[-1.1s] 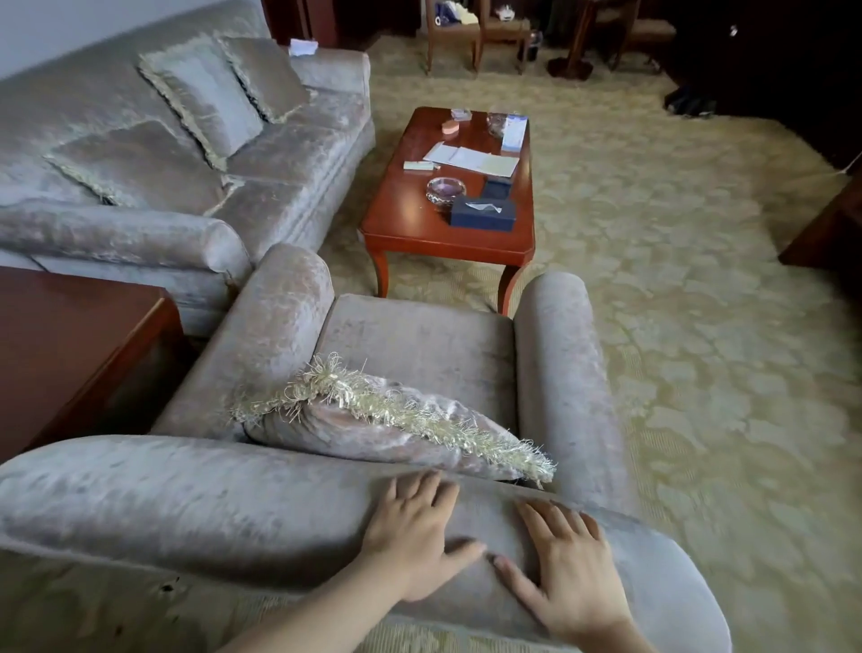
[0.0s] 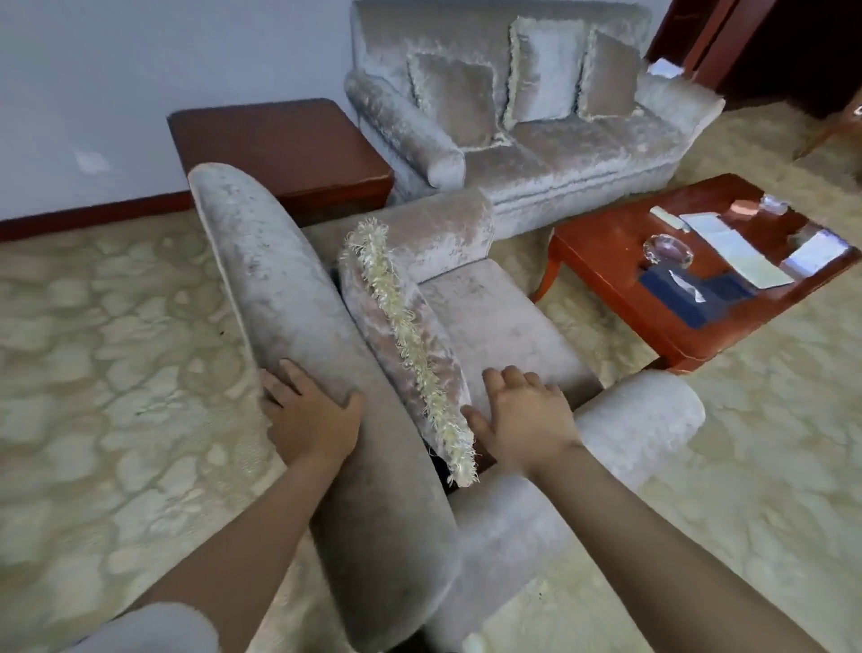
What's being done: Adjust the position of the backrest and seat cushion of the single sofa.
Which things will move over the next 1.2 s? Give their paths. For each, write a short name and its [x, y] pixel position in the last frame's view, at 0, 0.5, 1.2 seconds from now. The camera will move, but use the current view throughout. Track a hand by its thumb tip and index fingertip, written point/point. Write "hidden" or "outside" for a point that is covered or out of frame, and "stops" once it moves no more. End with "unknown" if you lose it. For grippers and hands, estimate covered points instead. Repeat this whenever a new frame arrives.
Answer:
right hand: [464, 402]/[486, 375] [526, 330]/[531, 319] outside

